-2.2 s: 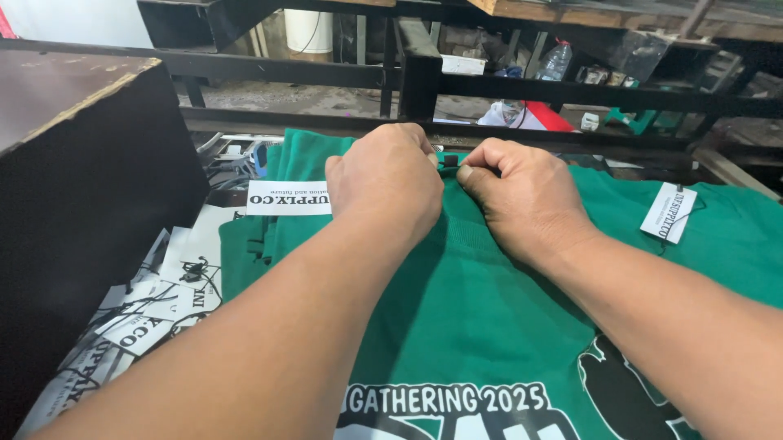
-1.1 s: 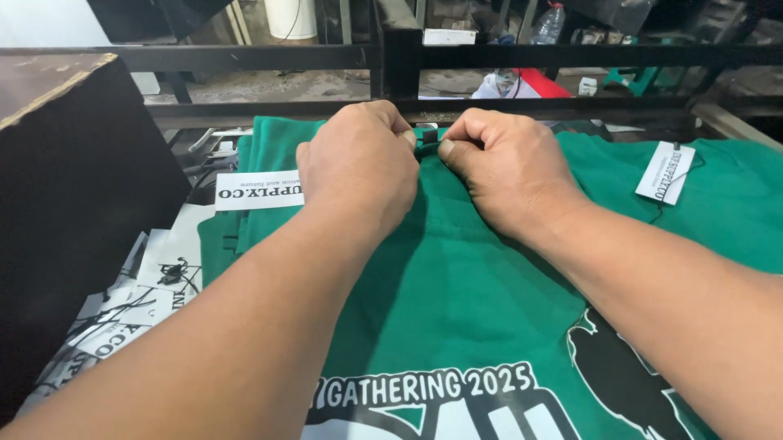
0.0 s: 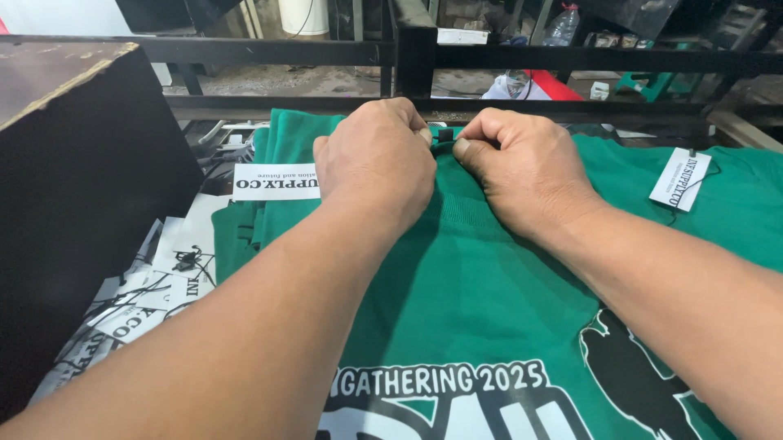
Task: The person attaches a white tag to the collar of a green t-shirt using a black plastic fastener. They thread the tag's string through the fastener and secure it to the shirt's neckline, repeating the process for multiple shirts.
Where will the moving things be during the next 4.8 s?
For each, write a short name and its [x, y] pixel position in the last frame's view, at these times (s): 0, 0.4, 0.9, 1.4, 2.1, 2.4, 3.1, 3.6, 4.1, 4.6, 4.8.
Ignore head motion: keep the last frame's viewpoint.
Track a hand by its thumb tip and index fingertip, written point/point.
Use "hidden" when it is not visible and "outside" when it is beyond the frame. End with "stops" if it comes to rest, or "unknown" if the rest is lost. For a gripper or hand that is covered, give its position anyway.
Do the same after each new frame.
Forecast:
white paper hang tag: [283, 181] [283, 184] [281, 182] [283, 183] [292, 169] [290, 169] [291, 170] [290, 170] [292, 170] [293, 168] [285, 173]
left hand: [415, 140]/[427, 146] [416, 138]/[429, 144] [408, 133]/[426, 138] [402, 126]/[418, 135] [439, 123]/[435, 135] [435, 123]/[429, 142] [438, 130]/[429, 145] [442, 130]/[428, 147] [449, 135]/[440, 144] [440, 128]/[429, 139] [406, 109]/[400, 124]
right hand: [461, 146]/[457, 154] [460, 146]/[457, 155] [462, 146]/[456, 152] [459, 145]/[455, 153] [461, 142]/[452, 135] [443, 136]/[450, 140] [450, 138]/[457, 143] [457, 133]/[464, 141] [466, 124]/[469, 140] [466, 129]/[468, 137] [474, 146]/[473, 136]

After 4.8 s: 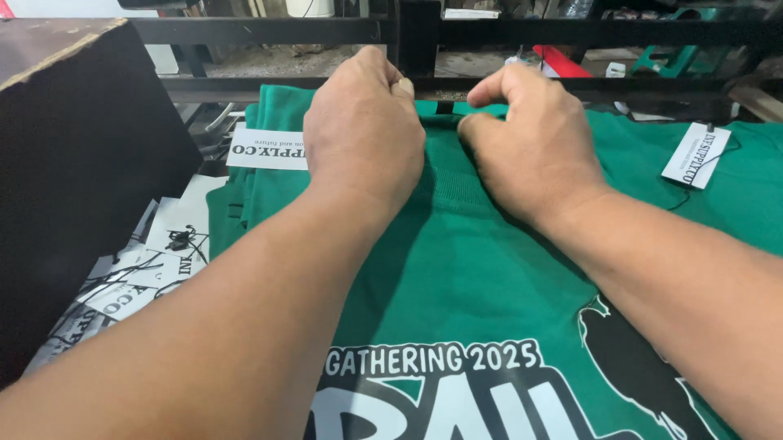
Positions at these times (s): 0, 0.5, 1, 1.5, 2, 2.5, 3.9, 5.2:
white paper hang tag: [276, 149] [253, 135] [269, 143] stops
left hand: [401, 81]/[395, 97] [396, 114]/[396, 116] [413, 98]/[410, 112] [414, 99]/[410, 118] [412, 106]/[417, 124] [428, 108]/[428, 128] [428, 115]/[427, 122] [428, 111]/[426, 121]
right hand: [473, 120]/[472, 110] [462, 126]/[460, 133] [464, 126]/[461, 134] [467, 122]/[466, 132] stops

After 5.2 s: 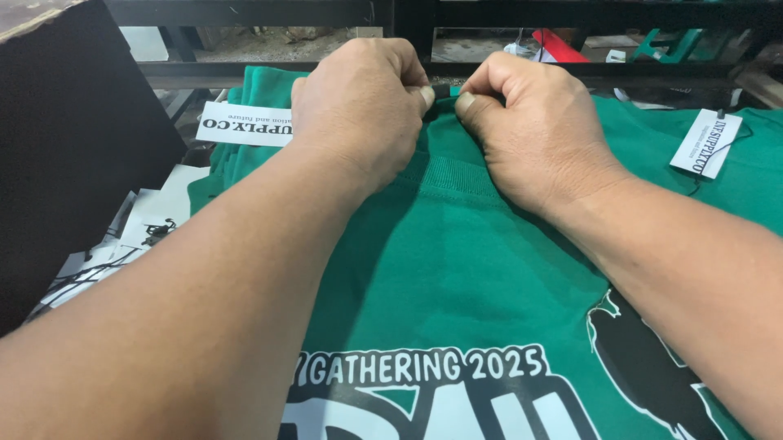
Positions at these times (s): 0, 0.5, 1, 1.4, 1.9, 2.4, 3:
left hand: [424, 91]/[423, 102] [407, 78]/[408, 94] [423, 93]/[424, 103] [403, 73]/[404, 87] [399, 74]/[404, 91] [408, 81]/[413, 94] [412, 82]/[414, 97]

